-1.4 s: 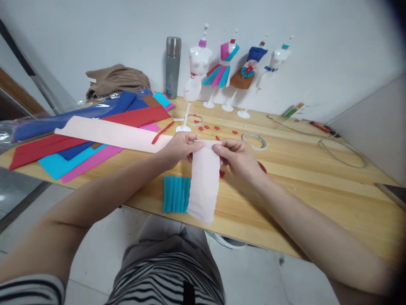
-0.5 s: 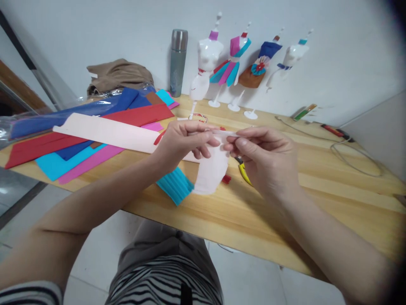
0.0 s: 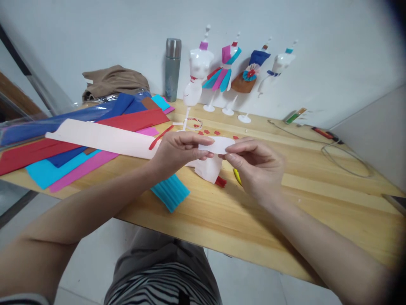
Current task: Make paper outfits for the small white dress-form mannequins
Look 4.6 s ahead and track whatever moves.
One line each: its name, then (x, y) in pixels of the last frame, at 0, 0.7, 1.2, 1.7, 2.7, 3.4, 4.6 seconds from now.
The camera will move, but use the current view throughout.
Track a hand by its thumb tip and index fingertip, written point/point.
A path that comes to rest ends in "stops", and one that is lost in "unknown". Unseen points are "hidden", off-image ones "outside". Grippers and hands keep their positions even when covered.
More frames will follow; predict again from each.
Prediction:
small pale pink crepe paper piece: (211, 158) (208, 163) (209, 163) (210, 164) (207, 164) (208, 164) (204, 165)
left hand: (214, 155)/(213, 144) (211, 151)/(205, 150) (209, 150)/(207, 142) (214, 156)/(214, 146) (208, 150)/(202, 151) (207, 151)/(202, 152) (201, 150)/(204, 147)
right hand: (224, 153)/(230, 152) (221, 151)/(229, 151) (220, 152)/(224, 146) (218, 153)/(225, 147) (217, 153)/(225, 156) (218, 152)/(226, 154) (216, 153)/(215, 151)

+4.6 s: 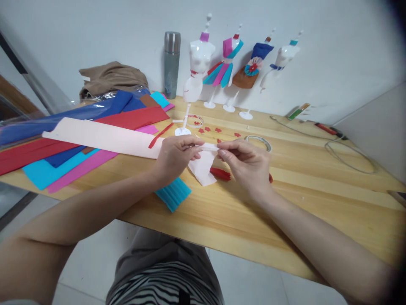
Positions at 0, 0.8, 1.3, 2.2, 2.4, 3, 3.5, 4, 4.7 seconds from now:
small pale pink crepe paper piece: (205, 164) (212, 156) (210, 158) (207, 158) (207, 158) (210, 159) (211, 159) (208, 158) (210, 153)
left hand: (202, 148)/(205, 145) (211, 149)/(204, 147) (207, 150)/(201, 147) (199, 146)/(207, 147) (198, 146)/(207, 146) (204, 149)/(204, 147) (205, 149)/(203, 147) (201, 148)/(204, 147) (206, 150)/(203, 148)
right hand: (218, 151)/(217, 148) (220, 150)/(230, 153) (221, 149)/(228, 149) (220, 150)/(218, 148) (221, 150)/(220, 150) (221, 151)/(224, 152) (221, 150)/(224, 150) (222, 149)/(216, 149) (220, 150)/(226, 154)

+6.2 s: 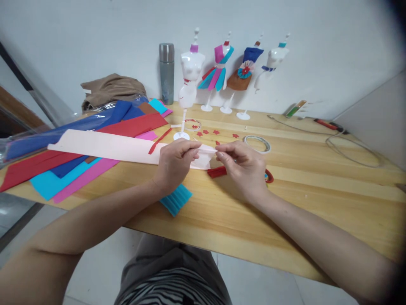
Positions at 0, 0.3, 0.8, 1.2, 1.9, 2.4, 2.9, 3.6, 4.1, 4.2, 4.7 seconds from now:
small pale pink crepe paper piece: (206, 154) (207, 155) (206, 143) (209, 149) (209, 133) (208, 136) (212, 137) (209, 143) (208, 137) (207, 138) (205, 141)

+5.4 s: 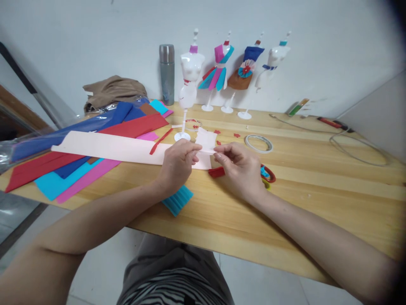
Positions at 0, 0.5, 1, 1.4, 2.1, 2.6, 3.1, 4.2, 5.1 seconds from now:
small pale pink crepe paper piece: (206, 141) (207, 139) (207, 141) (206, 142) (209, 143) (211, 148) (211, 149) (208, 143) (207, 141)
left hand: (194, 150)/(203, 152) (194, 149)/(204, 150) (194, 150)/(199, 153) (200, 150)/(196, 151) (201, 152)/(197, 153) (201, 152)/(198, 154) (202, 155)/(197, 155) (205, 157)/(200, 151) (201, 154)/(198, 153)
right hand: (216, 154)/(214, 153) (215, 154)/(213, 154) (215, 153)/(216, 156) (216, 150)/(220, 154) (216, 152)/(223, 157) (215, 154)/(222, 158) (215, 154)/(222, 157) (216, 153)/(219, 153) (214, 154)/(213, 150)

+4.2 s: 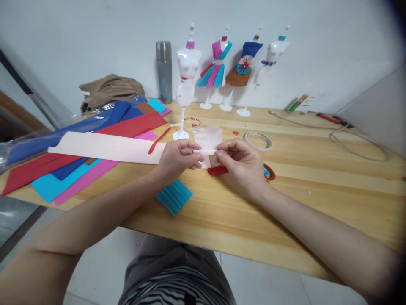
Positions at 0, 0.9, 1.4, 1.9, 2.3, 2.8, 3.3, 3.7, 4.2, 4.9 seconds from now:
left hand: (203, 156)/(199, 149) (199, 153)/(197, 152) (199, 151)/(195, 150) (195, 151)/(200, 149) (194, 151)/(199, 151) (199, 150)/(195, 151) (201, 153)/(198, 151) (202, 155)/(197, 154) (201, 153)/(197, 153) (198, 152)/(202, 149)
right hand: (214, 152)/(218, 151) (212, 153)/(212, 149) (212, 153)/(210, 148) (212, 153)/(210, 148) (214, 153)/(211, 151) (214, 152)/(213, 153) (213, 155)/(216, 157) (213, 156)/(216, 158) (212, 155)/(217, 158) (214, 154)/(209, 151)

